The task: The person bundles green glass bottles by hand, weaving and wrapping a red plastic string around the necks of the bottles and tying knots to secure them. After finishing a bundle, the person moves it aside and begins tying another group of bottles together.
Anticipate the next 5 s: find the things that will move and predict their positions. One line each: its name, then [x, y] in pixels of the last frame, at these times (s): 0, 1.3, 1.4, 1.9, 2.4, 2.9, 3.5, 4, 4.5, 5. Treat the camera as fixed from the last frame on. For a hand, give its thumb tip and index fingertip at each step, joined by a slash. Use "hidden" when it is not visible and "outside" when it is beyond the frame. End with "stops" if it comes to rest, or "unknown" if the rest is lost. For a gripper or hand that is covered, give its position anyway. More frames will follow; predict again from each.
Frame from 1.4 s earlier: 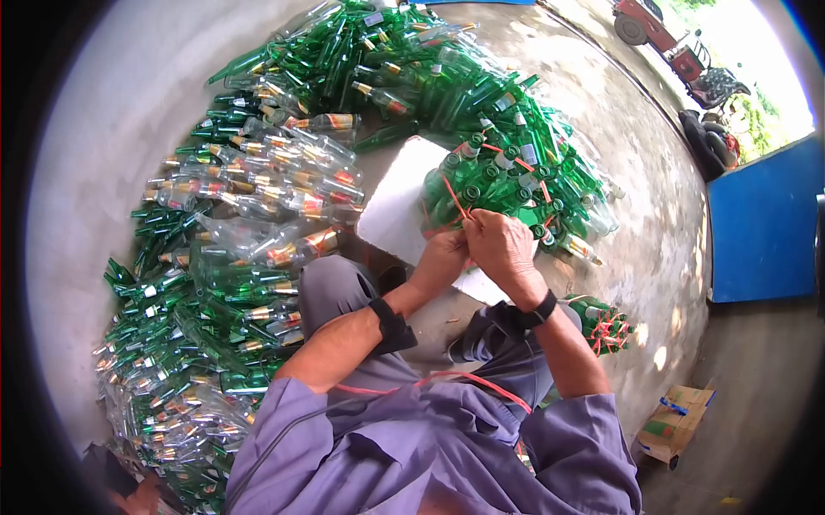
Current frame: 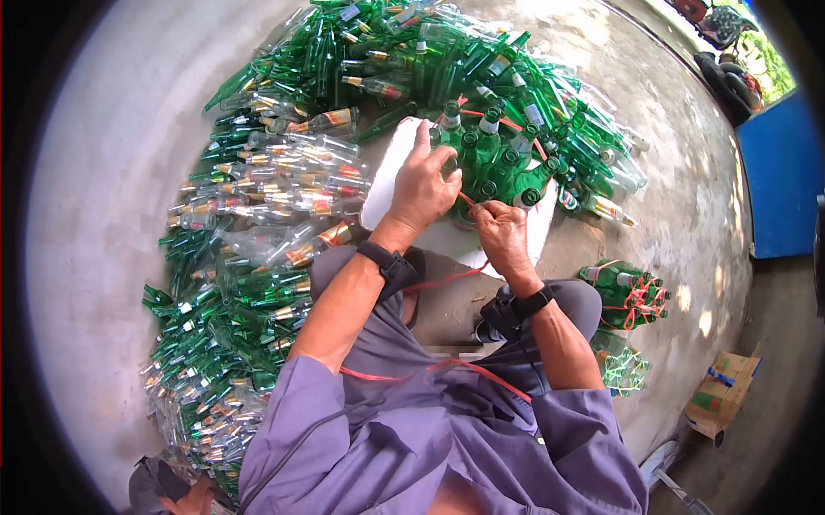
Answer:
red plastic string: [469, 202] [483, 175] [483, 179] [485, 204] [498, 207] [499, 207] [522, 209] [518, 212] [492, 192] [489, 186]
left hand: [457, 175]/[452, 153] [459, 172]/[447, 156] [459, 171]/[447, 155] [458, 174]/[449, 155] [482, 187]/[486, 161] [505, 211]/[510, 196] [502, 202]/[519, 189] [500, 207]/[503, 192] [464, 149]/[460, 141] [453, 119]/[453, 122]
right hand: [479, 208]/[476, 214] [512, 173]/[517, 183] [512, 183]/[517, 192] [501, 212]/[498, 222] [494, 213]/[487, 218] [482, 202]/[486, 199] [500, 191]/[486, 205] [492, 201]/[481, 212] [488, 209]/[484, 221] [493, 210]/[489, 218]

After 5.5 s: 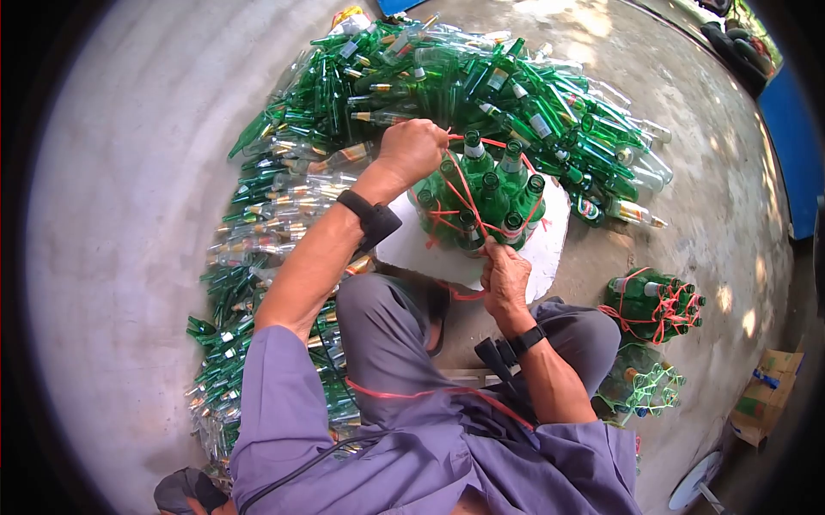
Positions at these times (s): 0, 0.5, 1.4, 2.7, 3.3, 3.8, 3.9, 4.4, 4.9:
red plastic string: [477, 219] [485, 230] [478, 229] [489, 231] [497, 239] [498, 237] [498, 238] [488, 251] [474, 222]
left hand: [443, 146]/[444, 147] [445, 156]/[441, 151] [498, 268]/[490, 261] [475, 224]/[470, 184] [478, 226]/[478, 184] [474, 221]/[464, 177] [475, 224]/[465, 182] [475, 266]/[483, 237] [488, 273]/[486, 270]
right hand: [490, 237]/[486, 252] [508, 271]/[504, 282] [498, 287]/[493, 301] [500, 239]/[497, 251] [518, 251]/[515, 266] [522, 258]/[517, 273] [520, 258]/[514, 272] [498, 269]/[492, 283] [502, 273]/[496, 282]

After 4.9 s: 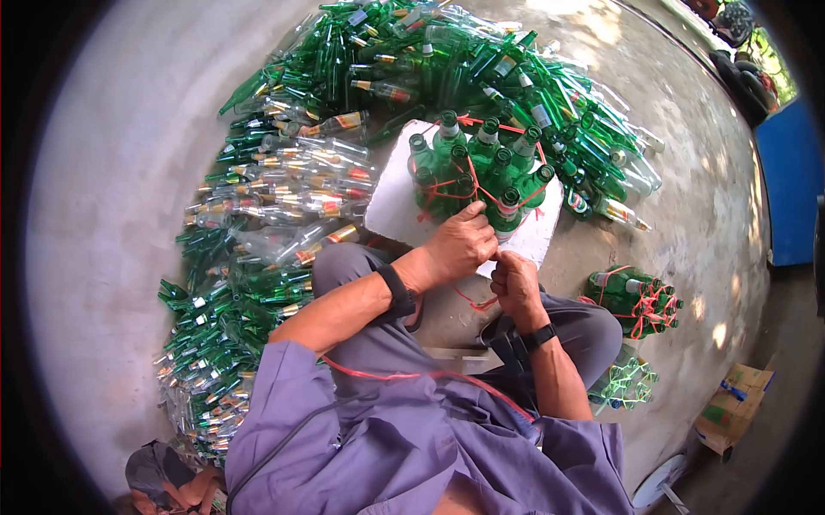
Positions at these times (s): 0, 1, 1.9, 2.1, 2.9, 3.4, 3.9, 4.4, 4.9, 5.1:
red plastic string: [477, 197] [484, 201] [481, 198] [480, 197] [477, 202] [478, 201] [482, 206] [486, 211] [493, 203] [494, 202]
left hand: [487, 248]/[485, 245] [508, 237]/[504, 236] [513, 241]/[510, 239] [507, 245]/[504, 243] [475, 283]/[478, 279] [464, 215]/[472, 168] [472, 210]/[474, 164] stops
right hand: [499, 251]/[492, 259] [465, 243]/[463, 235] [453, 242]/[449, 233] [460, 234]/[456, 223] [482, 216]/[473, 214] [482, 215]/[478, 219] [485, 220]/[483, 225] [493, 228]/[490, 234] [509, 219]/[510, 224] [507, 223]/[508, 227]

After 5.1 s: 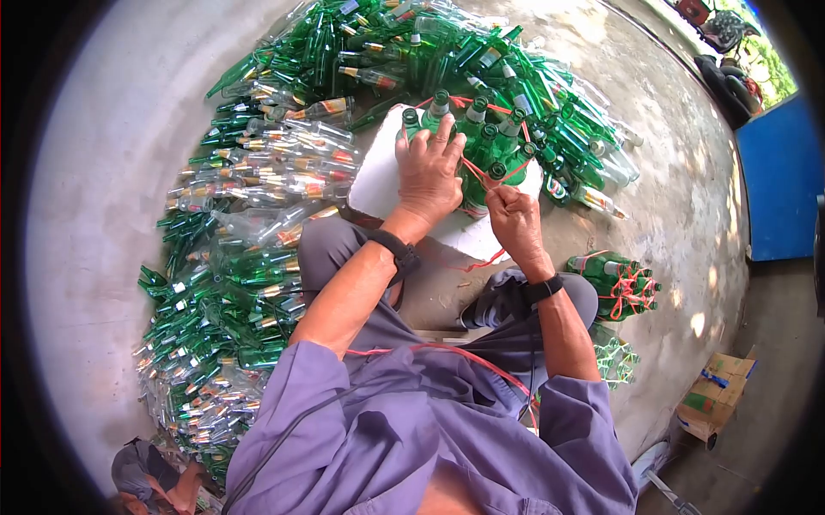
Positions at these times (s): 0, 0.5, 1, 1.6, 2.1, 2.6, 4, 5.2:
red plastic string: [478, 174] [488, 161] [500, 174] [509, 172] [510, 176] [500, 165] [500, 167] [519, 183]
left hand: [453, 179]/[462, 139] [451, 177]/[461, 137] [455, 178]/[461, 138] [511, 180]/[511, 160] [513, 183]/[520, 163] [492, 152]/[495, 143] [489, 118]/[497, 115] [508, 184]/[522, 169]
right hand: [490, 193]/[491, 197] [515, 162]/[520, 171] [518, 174]/[517, 182] [500, 169]/[501, 182] [497, 173]/[501, 189] [502, 168]/[504, 190] [514, 182]/[511, 197] [528, 191]/[525, 210]

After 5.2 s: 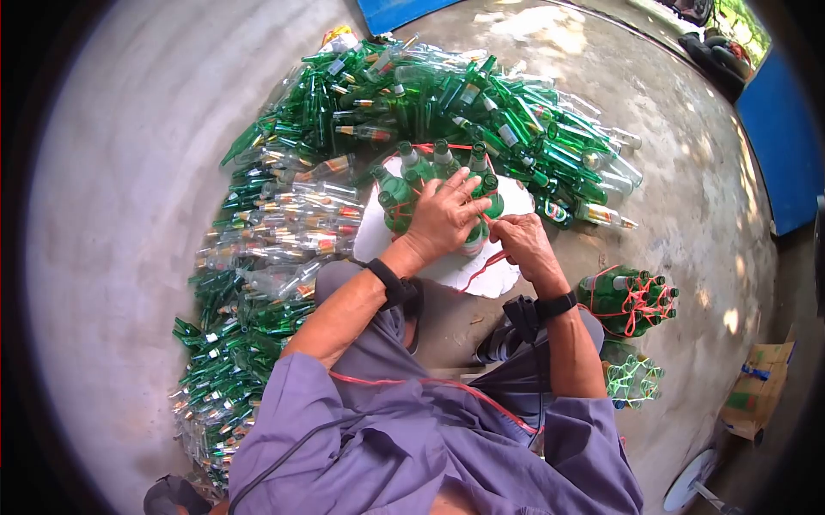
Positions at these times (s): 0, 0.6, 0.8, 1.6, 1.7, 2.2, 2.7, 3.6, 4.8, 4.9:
red plastic string: [485, 218] [466, 207] [467, 211] [461, 213] [460, 214] [465, 209] [474, 204] [476, 203] [490, 193] [488, 193]
left hand: [476, 221]/[486, 203] [484, 246]/[487, 238] [487, 251]/[495, 247] outside outside [352, 441]/[379, 427] [466, 215]/[469, 182] [466, 214]/[468, 184] stops
right hand: [493, 224]/[495, 243] [495, 214]/[493, 236] [472, 211]/[468, 226] [472, 213]/[469, 225] [471, 213]/[467, 224] [470, 212]/[471, 225] [473, 207]/[472, 220] [488, 208]/[487, 212] [496, 175]/[501, 181] [496, 174]/[498, 183]

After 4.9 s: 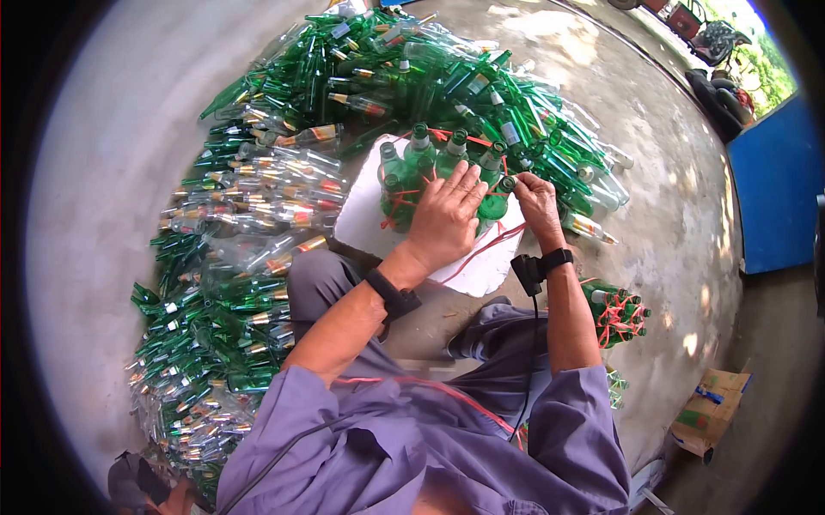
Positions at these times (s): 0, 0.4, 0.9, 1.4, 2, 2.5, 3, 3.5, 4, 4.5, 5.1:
red plastic string: [498, 194] [487, 193] [484, 195] [471, 214] [476, 211] [483, 207] [481, 211] [470, 203] [466, 196] [471, 199] [482, 213]
left hand: [474, 218]/[483, 188] [422, 254]/[405, 227] [409, 222]/[397, 202] [394, 145]/[408, 145] [411, 172]/[410, 158] [468, 206]/[482, 195] [476, 212]/[486, 204] [455, 197]/[460, 183] [444, 172]/[446, 165] [450, 162]/[456, 159] [459, 172]/[467, 157]
right hand: [510, 177]/[508, 185] [508, 179]/[499, 186] [506, 188]/[504, 204] [476, 216]/[474, 224] [487, 214]/[488, 213] [480, 209]/[484, 217] [476, 207]/[476, 225] [475, 207]/[479, 227] [481, 211]/[483, 222] [491, 212]/[489, 223] [500, 241]/[504, 243]

